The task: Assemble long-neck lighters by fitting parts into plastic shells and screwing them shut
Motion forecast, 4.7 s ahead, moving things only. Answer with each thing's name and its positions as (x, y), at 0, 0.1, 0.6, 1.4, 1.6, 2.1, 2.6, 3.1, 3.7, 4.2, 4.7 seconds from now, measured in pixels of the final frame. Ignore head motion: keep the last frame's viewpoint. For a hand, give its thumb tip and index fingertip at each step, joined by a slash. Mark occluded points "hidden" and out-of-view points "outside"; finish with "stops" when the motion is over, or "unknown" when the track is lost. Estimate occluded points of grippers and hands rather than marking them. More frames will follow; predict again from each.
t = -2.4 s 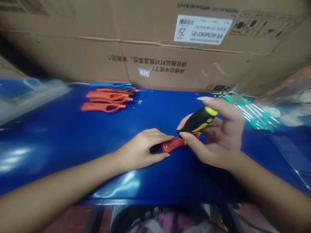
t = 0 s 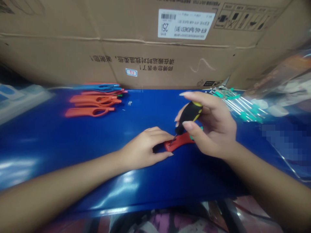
black and yellow screwdriver: (188, 116) (194, 120) (191, 122) (189, 124) (190, 118) (189, 128) (189, 120) (187, 123) (195, 123) (193, 125) (197, 129)
right hand: (185, 126)/(187, 93) (180, 131)/(189, 102) (188, 128)/(186, 105) (185, 130)/(178, 106) (184, 127)/(184, 100) (186, 137)/(178, 115) (190, 127)/(181, 97) (188, 131)/(177, 109) (202, 125)/(182, 103) (197, 131)/(186, 107) (183, 141)/(183, 119)

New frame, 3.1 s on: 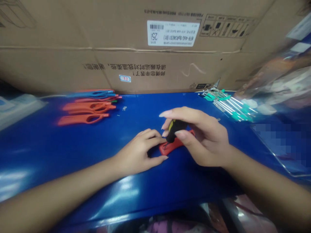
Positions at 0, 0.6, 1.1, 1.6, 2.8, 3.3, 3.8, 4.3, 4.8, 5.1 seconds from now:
black and yellow screwdriver: (174, 128) (182, 128) (179, 130) (183, 133) (179, 142) (176, 132) (181, 129) (175, 135) (175, 130) (172, 132)
right hand: (176, 135)/(164, 115) (188, 129)/(169, 109) (184, 135)/(171, 113) (172, 145)/(169, 125) (178, 145)/(164, 127) (187, 132)/(165, 120) (178, 130)/(169, 122) (176, 139)/(165, 124) (179, 136)/(162, 116) (175, 138)/(160, 123)

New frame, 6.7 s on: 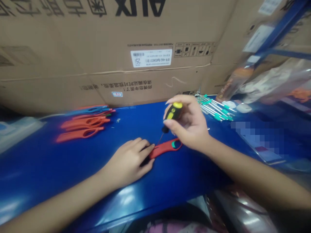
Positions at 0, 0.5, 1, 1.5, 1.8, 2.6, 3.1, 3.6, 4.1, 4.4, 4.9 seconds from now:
black and yellow screwdriver: (172, 116) hidden (205, 105) (199, 107) (201, 106) (191, 111) stops
assembled orange long-neck lighter: (165, 148) (160, 135) (149, 107) (148, 104) stops
orange lighter shell cover half: (80, 133) (80, 133) (80, 133) (80, 133) (80, 133) (85, 130) (79, 136) (107, 144) (141, 155) (148, 141) (148, 135)
orange lighter shell base half: (80, 136) (80, 136) (80, 136) (80, 136) (80, 136) (85, 132) (80, 138) (110, 147) (143, 157) (150, 143) (149, 141)
left hand: (152, 158)/(155, 149) (151, 138)/(156, 134) (144, 110)/(144, 107) (142, 107)/(143, 106) (136, 119)/(136, 117) (93, 128)/(99, 122) (87, 137)/(94, 132) unknown
right hand: (165, 121)/(170, 106) (180, 106)/(188, 108) (172, 115)/(173, 112) (172, 114)/(171, 113) (175, 109)/(176, 107) (193, 107)/(195, 102) (169, 125)/(167, 124) (167, 131)/(163, 127) (151, 159)/(146, 156) (164, 143)/(166, 141) (162, 135)/(166, 134)

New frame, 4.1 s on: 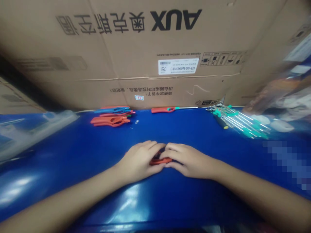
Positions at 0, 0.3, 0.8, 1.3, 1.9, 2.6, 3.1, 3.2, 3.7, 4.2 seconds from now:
orange lighter shell cover half: (159, 160) (168, 147) (169, 141) (171, 135) (167, 139) stops
orange lighter shell base half: (159, 162) (168, 149) (168, 146) (170, 150) (171, 155) (170, 153) stops
left hand: (164, 165)/(163, 153) (157, 157)/(160, 146) (157, 153)/(159, 139) (155, 154)/(157, 131) (157, 161)/(163, 151) (159, 158)/(163, 151) (158, 158)/(161, 150) stops
right hand: (166, 165)/(161, 161) (180, 151)/(182, 149) (179, 142)/(183, 142) (182, 132)/(185, 137) (177, 145)/(175, 143) (207, 118)/(204, 117) unknown

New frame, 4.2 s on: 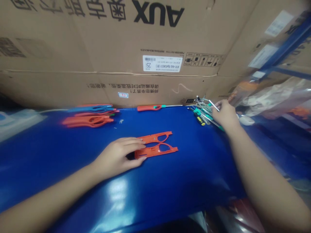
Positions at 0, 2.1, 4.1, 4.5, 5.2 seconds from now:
metal lighter neck tube with wires: (215, 107) (214, 103) (210, 102) (196, 109) (169, 139)
right hand: (212, 108)/(214, 107) (214, 102)/(215, 105) (204, 104)/(207, 102) (193, 115)/(191, 115) (171, 142)/(161, 138)

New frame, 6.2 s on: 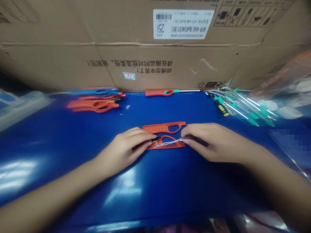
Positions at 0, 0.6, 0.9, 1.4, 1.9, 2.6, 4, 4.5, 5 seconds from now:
metal lighter neck tube with wires: (182, 139) (182, 140) (182, 140) (182, 139) (182, 142) (181, 145) stops
left hand: (150, 143)/(158, 138) (153, 145)/(159, 142) (154, 145)/(159, 142) (153, 145)/(157, 142) (153, 145)/(158, 143) (156, 145)/(160, 144) (153, 150)/(160, 144) (159, 154)/(166, 147) (160, 154)/(165, 149)
right hand: (186, 142)/(183, 143) (186, 141)/(185, 143) (186, 141)/(188, 144) (185, 139)/(185, 141) (184, 144)/(186, 144) (180, 142)/(182, 146) (179, 143)/(182, 147) (173, 144)/(176, 149) (173, 144)/(174, 148)

